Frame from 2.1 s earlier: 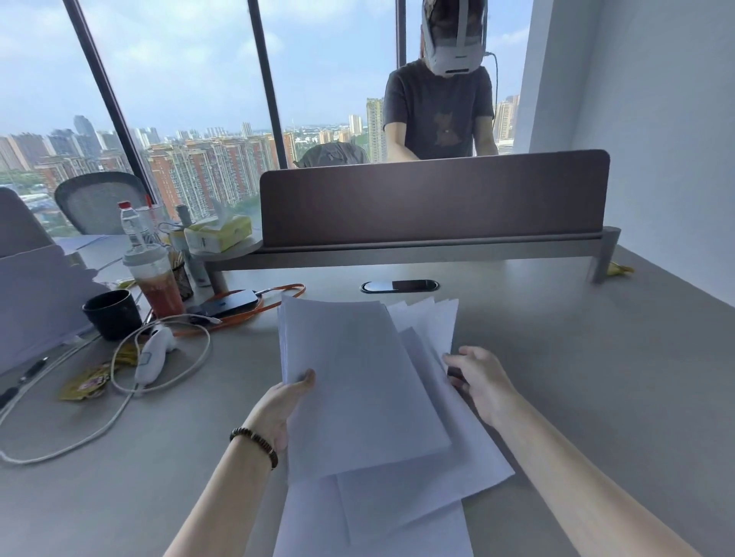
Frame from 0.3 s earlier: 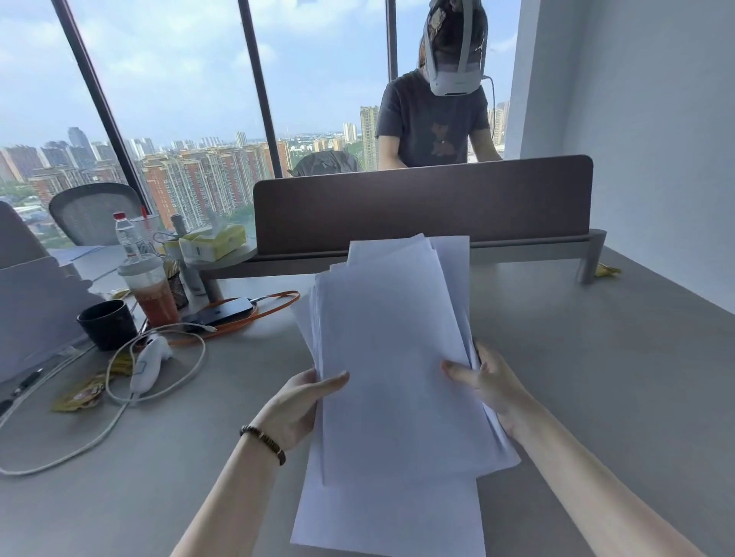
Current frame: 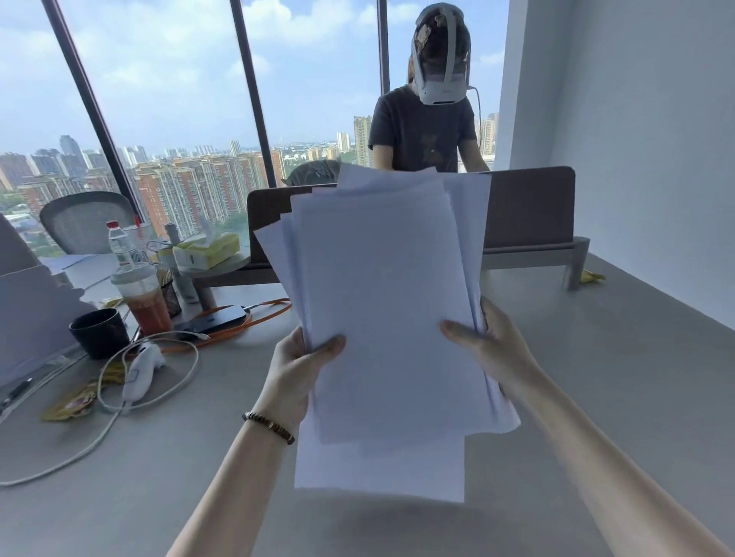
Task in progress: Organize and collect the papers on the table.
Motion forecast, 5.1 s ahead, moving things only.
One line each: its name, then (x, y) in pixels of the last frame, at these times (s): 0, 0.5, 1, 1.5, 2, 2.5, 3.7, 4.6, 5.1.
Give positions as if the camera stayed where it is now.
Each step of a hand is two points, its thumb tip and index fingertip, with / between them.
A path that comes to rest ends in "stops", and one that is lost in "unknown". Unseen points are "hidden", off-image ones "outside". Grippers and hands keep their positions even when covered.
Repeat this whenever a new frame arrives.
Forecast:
stack of white papers: (387, 322) (395, 293) (389, 287) (408, 324) (412, 323) (422, 306) (427, 289) (431, 320) (431, 334)
left hand: (347, 345)/(343, 326) (349, 342)/(347, 330) (347, 334)/(348, 321) (363, 344)/(359, 328) (374, 333)/(367, 310) (383, 330)/(370, 301) (385, 307)/(381, 284) (395, 357)/(392, 350) (400, 363)/(398, 350)
right hand: (441, 323)/(442, 301) (457, 319)/(461, 306) (458, 309)/(459, 298) (470, 322)/(468, 314) (492, 282)/(493, 270) (485, 296)/(506, 270) (477, 304)/(494, 275) (466, 331)/(473, 311) (476, 332)/(472, 316)

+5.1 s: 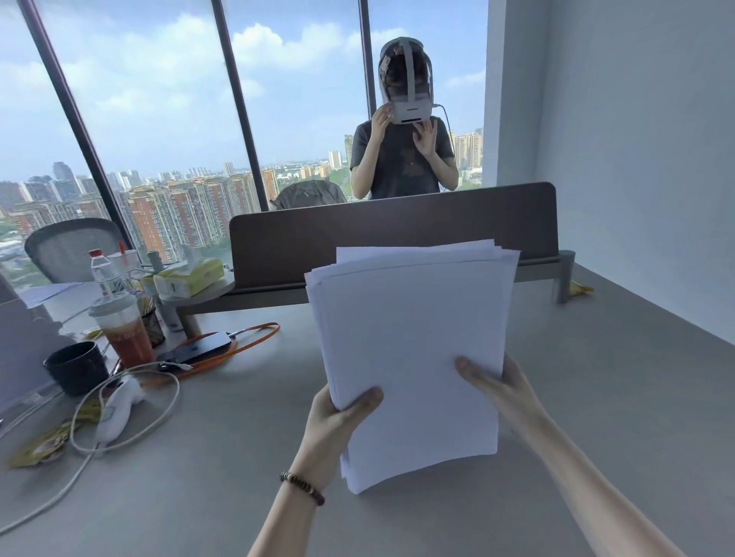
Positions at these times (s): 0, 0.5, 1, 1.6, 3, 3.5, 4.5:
stack of white papers: (413, 362) (408, 347) (405, 363) (399, 365) (420, 343) (383, 347) (393, 377)
left hand: (381, 394)/(379, 380) (371, 375)/(372, 369) (376, 378)/(372, 366) (362, 373)/(360, 360) (368, 378)/(382, 367) (319, 370)/(324, 364) (333, 384)/(335, 383)
right hand: (458, 359)/(456, 340) (454, 356)/(452, 341) (449, 331)/(451, 315) (444, 333)/(442, 326) (464, 328)/(453, 339) (499, 315)/(475, 313) (462, 363)/(457, 358)

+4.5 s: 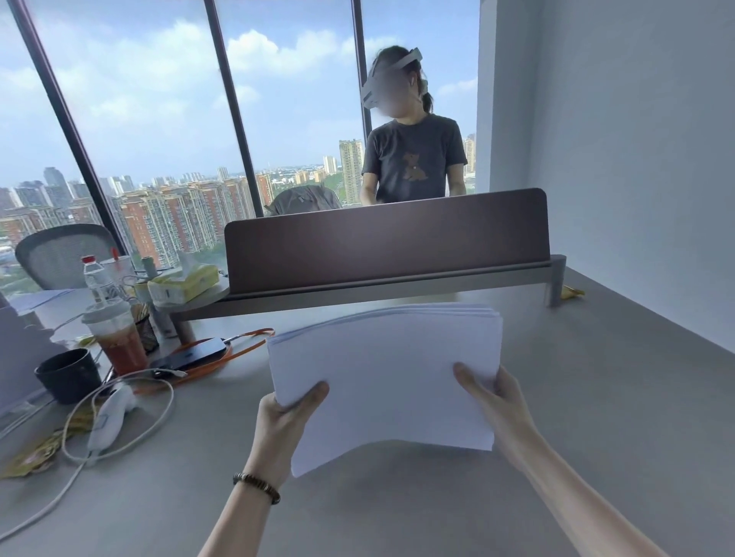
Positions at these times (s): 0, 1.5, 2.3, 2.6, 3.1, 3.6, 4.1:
stack of white papers: (388, 381) (377, 394) (394, 362) (378, 359) (380, 368) (380, 369) (383, 354)
left hand: (328, 389)/(331, 388) (325, 400)/(325, 396) (285, 369)/(328, 366) (346, 365)/(351, 353) (345, 368)/(349, 367) (353, 384)/(354, 377) (348, 358)/(346, 378)
right hand: (456, 367)/(451, 362) (431, 378)/(434, 387) (448, 357)/(444, 365) (440, 349)/(421, 354) (417, 336)/(409, 332) (415, 348)/(408, 347) (415, 341)/(407, 346)

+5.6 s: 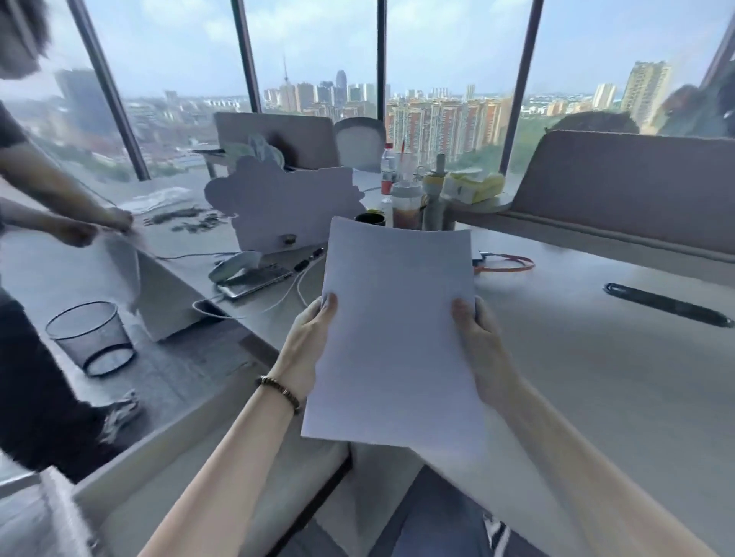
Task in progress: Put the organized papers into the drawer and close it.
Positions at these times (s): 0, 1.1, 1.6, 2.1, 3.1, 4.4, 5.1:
stack of white papers: (396, 339) (167, 450) (193, 471) (206, 484) (206, 496) (206, 496) hidden
grey desk drawer: (195, 482) (195, 482) (195, 482) (195, 482) (196, 502) (282, 416) (290, 397)
left hand: (341, 295)/(356, 294) (122, 407)/(137, 410) (187, 417)/(188, 423) (202, 434)/(197, 441) (69, 492)/(31, 509) (250, 425)/(239, 407) (276, 402)/(265, 389)
right hand: (456, 302)/(444, 303) (223, 438)/(222, 435) (246, 435)/(217, 466) (242, 447)/(224, 492) (260, 343)/(259, 347) (301, 340)/(301, 337) (303, 340)/(302, 339)

